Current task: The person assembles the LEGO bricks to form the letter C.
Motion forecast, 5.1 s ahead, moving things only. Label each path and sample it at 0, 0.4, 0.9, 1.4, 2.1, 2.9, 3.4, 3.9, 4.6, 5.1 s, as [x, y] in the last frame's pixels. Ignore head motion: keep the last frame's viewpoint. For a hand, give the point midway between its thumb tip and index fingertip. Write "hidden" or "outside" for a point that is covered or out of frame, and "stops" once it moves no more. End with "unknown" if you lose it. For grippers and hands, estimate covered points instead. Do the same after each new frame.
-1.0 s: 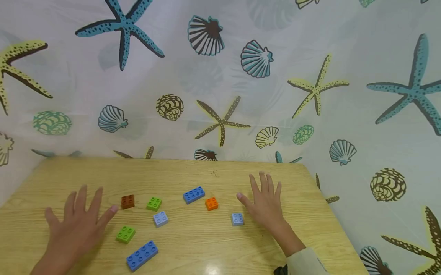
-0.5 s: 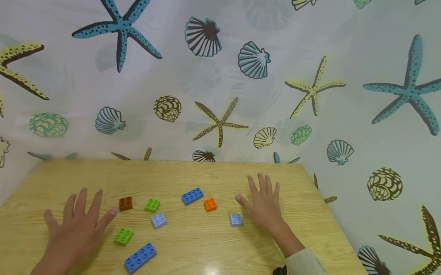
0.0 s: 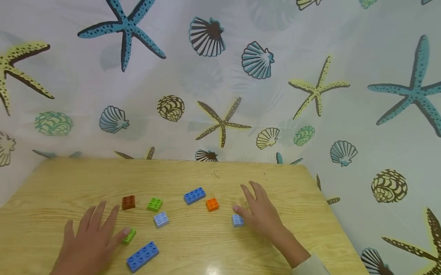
long blue brick: [143, 257] [143, 257] [143, 257] [144, 256] [162, 250] [178, 246] [186, 242] stops
light blue square brick: [238, 221] [238, 221] [238, 220] [235, 222] [223, 226] [208, 235] [202, 237] [200, 237] stops
left hand: [123, 209] [138, 231] [138, 244] [138, 248] [153, 241] [167, 236] [173, 232] [174, 231] [175, 231] [164, 224]
right hand: [225, 189] [223, 203] [224, 210] [221, 213] [211, 217] [197, 226] [191, 228] [189, 226] stops

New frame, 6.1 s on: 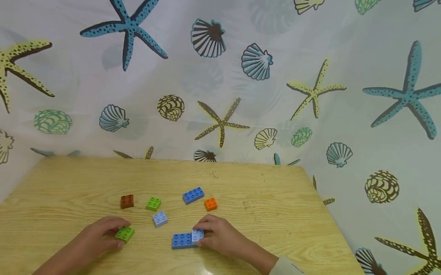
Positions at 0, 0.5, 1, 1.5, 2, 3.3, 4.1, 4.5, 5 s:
green square brick: [125, 234] [127, 236] [148, 239] [167, 236] [172, 238] [174, 242] stops
light blue square brick: [160, 218] [160, 218] [160, 218] [160, 218] [160, 218] [160, 218] [160, 218] [166, 221] [169, 232]
left hand: [127, 224] [129, 225] [148, 228] [165, 226] [171, 228] [157, 210] [158, 209] [164, 213] [168, 223]

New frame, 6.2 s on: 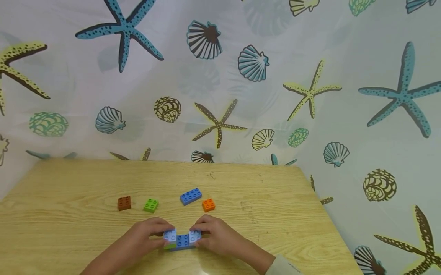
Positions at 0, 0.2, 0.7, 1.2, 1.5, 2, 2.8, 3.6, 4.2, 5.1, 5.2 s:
green square brick: [151, 205] [151, 205] [151, 205] [151, 205] [151, 204] [152, 205] [156, 211] [166, 228] [170, 231] stops
left hand: [168, 227] [168, 226] [156, 209] [151, 197] [151, 197] [151, 198] [154, 201] [165, 218] [168, 221] [167, 221] [167, 218]

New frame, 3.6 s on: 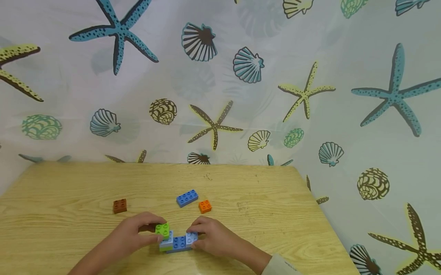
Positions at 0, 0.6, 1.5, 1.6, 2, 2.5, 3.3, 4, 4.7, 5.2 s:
green square brick: [163, 231] [166, 234] [166, 234] [166, 234] [166, 239] stops
brown square brick: [120, 205] [120, 205] [120, 205] [120, 205] [120, 205] [120, 205] [120, 205] [133, 206] [155, 221] [163, 229]
left hand: [161, 220] [165, 224] [164, 224] [163, 220] [152, 208] [132, 192] [125, 197] [135, 197] [157, 211] [166, 218]

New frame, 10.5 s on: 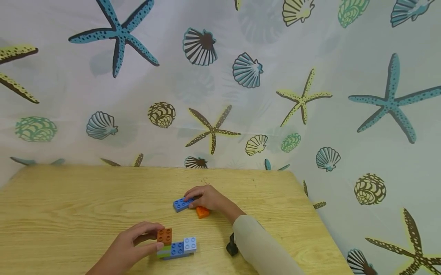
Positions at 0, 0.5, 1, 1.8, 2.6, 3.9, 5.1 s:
blue rectangular brick: [184, 203] [188, 202] [184, 209] [183, 230] stops
right hand: [178, 197] [180, 195] [178, 203] [178, 222] [175, 225] [186, 211] [194, 204]

